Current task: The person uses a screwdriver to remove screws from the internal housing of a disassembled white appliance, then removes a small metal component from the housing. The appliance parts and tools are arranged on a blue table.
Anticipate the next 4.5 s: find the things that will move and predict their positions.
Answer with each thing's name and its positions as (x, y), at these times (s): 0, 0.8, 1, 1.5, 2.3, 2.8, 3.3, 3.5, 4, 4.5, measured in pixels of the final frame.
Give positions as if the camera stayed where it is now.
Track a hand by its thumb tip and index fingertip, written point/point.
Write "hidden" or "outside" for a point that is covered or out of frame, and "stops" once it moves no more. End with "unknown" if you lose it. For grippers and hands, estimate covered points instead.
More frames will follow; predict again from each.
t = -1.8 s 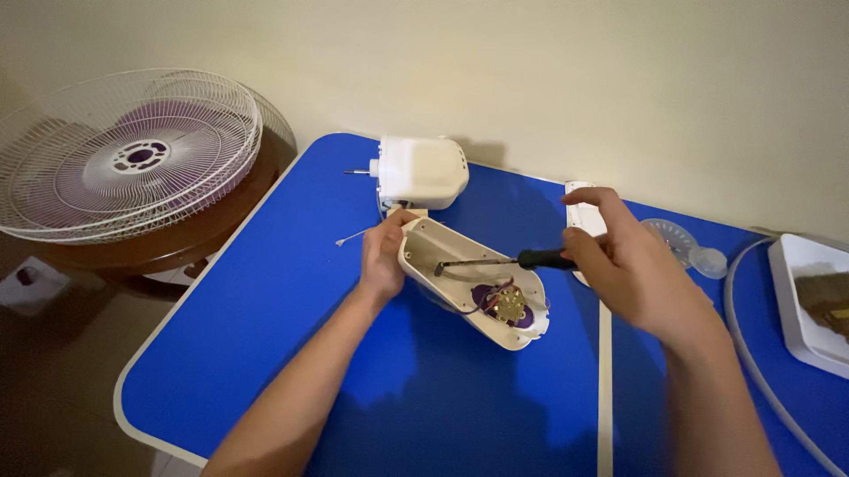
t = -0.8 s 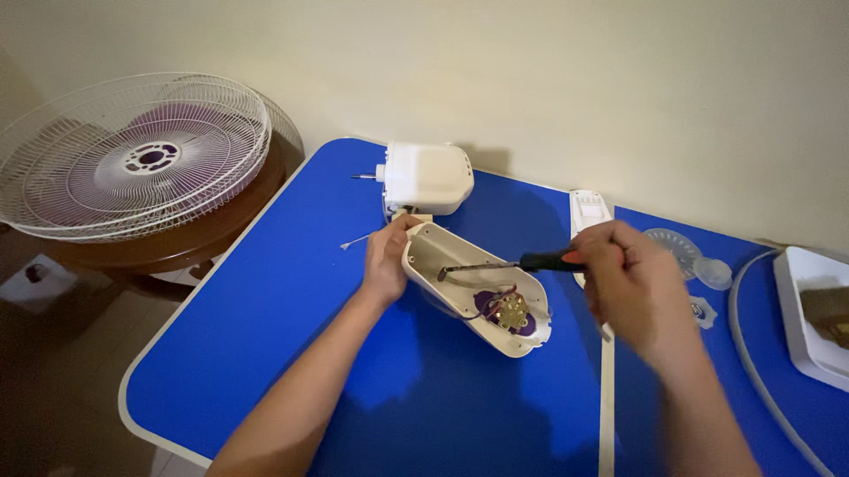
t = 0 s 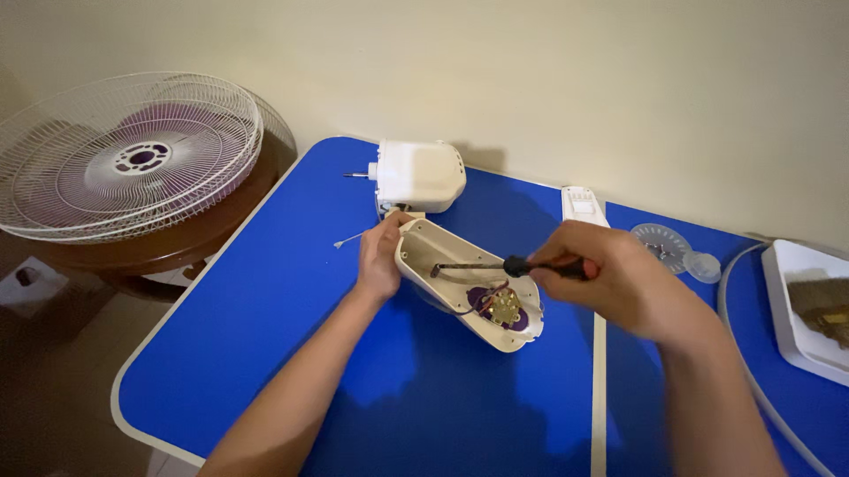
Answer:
right hand: (531, 278)/(533, 264) (545, 268)/(549, 226) (538, 277)/(540, 201) (554, 258)/(558, 198) (561, 238)/(569, 206) (547, 254)/(553, 237) (555, 257)/(550, 251) (546, 275)/(529, 260) (560, 234)/(585, 173) (563, 241)/(543, 205)

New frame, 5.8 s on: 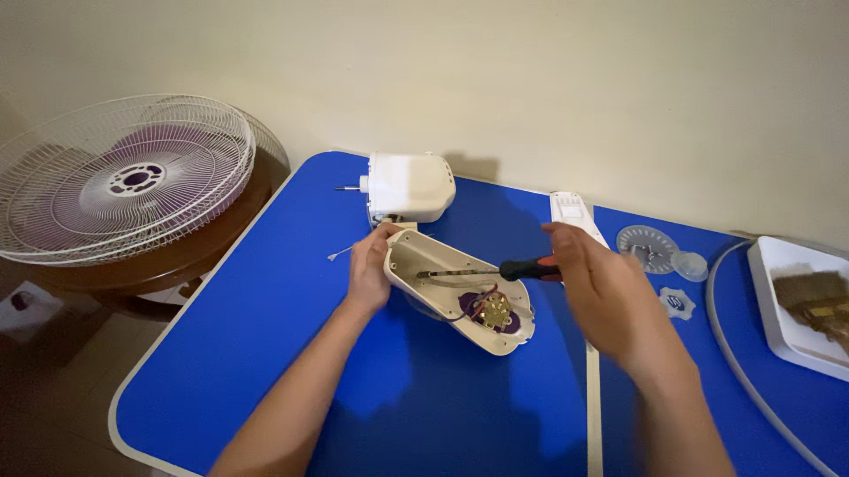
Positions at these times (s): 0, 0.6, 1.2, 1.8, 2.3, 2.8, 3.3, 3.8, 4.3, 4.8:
right hand: (558, 229)/(546, 222) (555, 246)/(556, 211) (544, 274)/(564, 205) (537, 261)/(569, 203) (546, 255)/(553, 219) (547, 244)/(556, 215) (553, 258)/(564, 220) (542, 268)/(560, 216) (536, 282)/(547, 226) (534, 277)/(553, 230)

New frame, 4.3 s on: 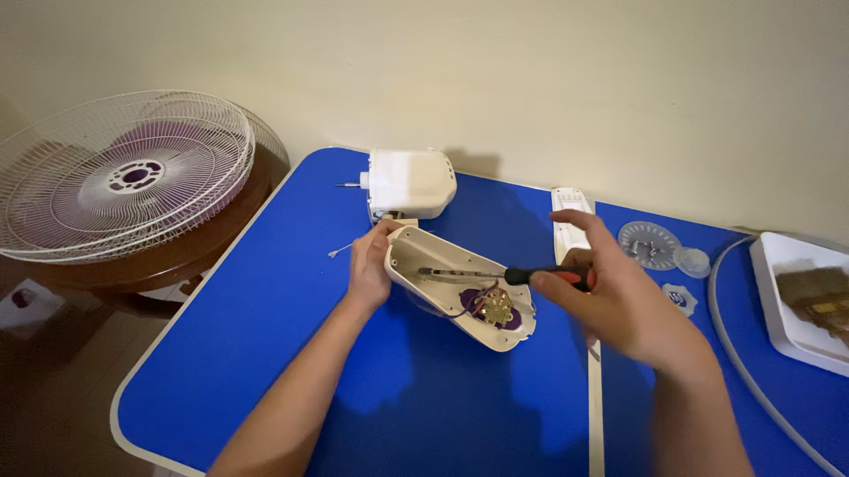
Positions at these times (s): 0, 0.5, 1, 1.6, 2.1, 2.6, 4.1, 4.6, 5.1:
black and red screwdriver: (517, 276) (519, 277) (515, 272) (531, 264) (563, 254) (520, 247) (470, 241) stops
open white housing with wired switch: (459, 289) (459, 288) (459, 288) (460, 288) (460, 288) (461, 287) (438, 287) (457, 288) (450, 286)
small dark metal bolt: (423, 270) (423, 270) (423, 270) (423, 270) (423, 270) (423, 270) (428, 274) (477, 260) (617, 262)
right hand: (538, 279)/(549, 223) (536, 273)/(555, 226) (536, 276)/(557, 218) (572, 244)/(551, 253) (609, 237)/(582, 235) (529, 259)/(532, 239) (435, 274)/(437, 277) (487, 264)/(488, 260) (628, 267)/(633, 253)

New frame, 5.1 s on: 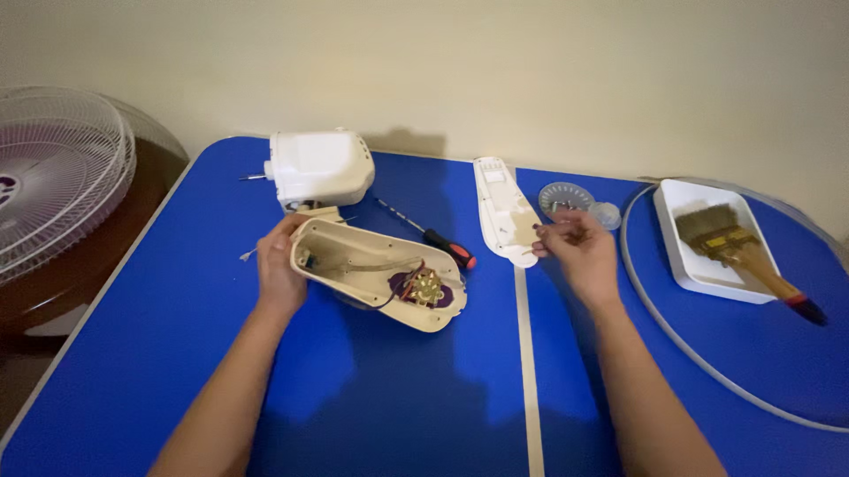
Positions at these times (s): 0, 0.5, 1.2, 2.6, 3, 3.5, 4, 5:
black and red screwdriver: (432, 237) (432, 237) (433, 232) (546, 274) (538, 277) (541, 277) (538, 277) (510, 261)
open white housing with wired switch: (379, 273) (379, 273) (386, 268) (386, 256) stops
small dark metal bolt: (537, 228) (511, 234) stops
left hand: (279, 233)/(318, 226) (279, 234)/(318, 226) (289, 236)/(323, 224) (296, 193)/(325, 204) stops
right hand: (547, 231)/(551, 217) (518, 238)/(519, 230) (474, 264)/(468, 248) (595, 250)/(585, 262) (586, 249)/(577, 260) (590, 254)/(580, 260) (585, 254)/(576, 260) (549, 222)/(543, 244)

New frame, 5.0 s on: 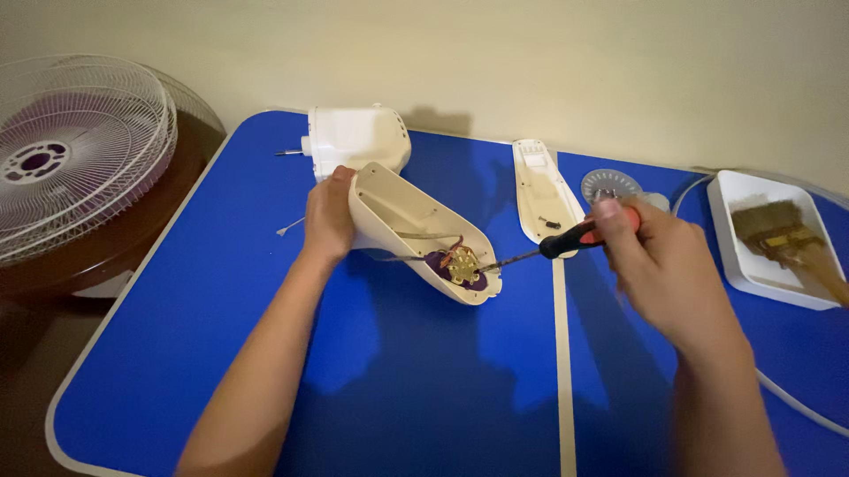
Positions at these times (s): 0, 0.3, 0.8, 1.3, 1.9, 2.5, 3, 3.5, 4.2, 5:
left hand: (338, 170)/(362, 186) (339, 164)/(362, 186) (338, 169)/(358, 193) (344, 170)/(354, 183) (337, 168)/(360, 193) (336, 166)/(362, 188) (336, 167)/(362, 191) (338, 170)/(359, 191) (396, 204)/(350, 165) (408, 227)/(337, 180)
right hand: (604, 206)/(593, 230) (600, 232)/(598, 239) (575, 217)/(576, 216) (580, 211)/(578, 198) (573, 229)/(588, 186) (570, 225)/(587, 186) (570, 216)/(579, 211) (565, 219)/(578, 202) (557, 210)/(567, 217) (573, 198)/(576, 217)

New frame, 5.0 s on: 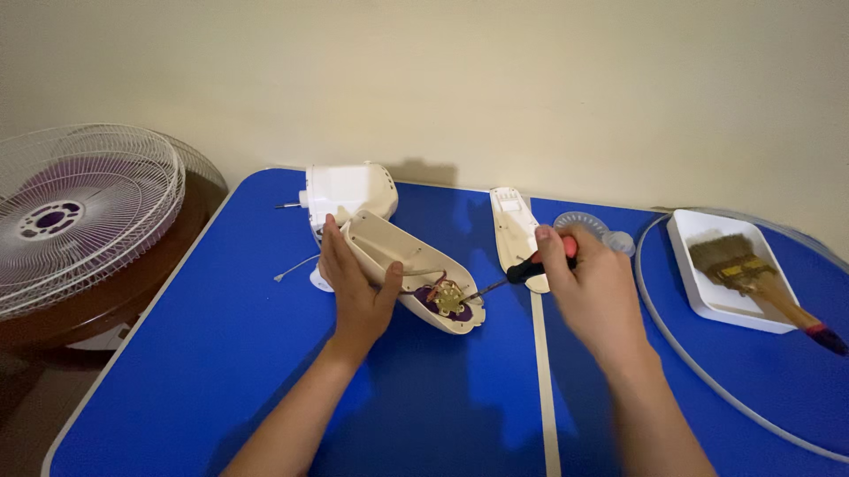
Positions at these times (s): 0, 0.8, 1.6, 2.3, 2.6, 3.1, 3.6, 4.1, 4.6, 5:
left hand: (398, 265)/(332, 224) (398, 264)/(338, 224) (400, 263)/(340, 223) (400, 263)/(338, 223) (395, 263)/(338, 228) (398, 265)/(401, 246) stops
right hand: (544, 235)/(549, 251) (542, 245)/(553, 251) (541, 248)/(557, 251) (540, 248)/(556, 236) (548, 244)/(556, 241) (548, 244)/(553, 243) (545, 255)/(555, 235) stops

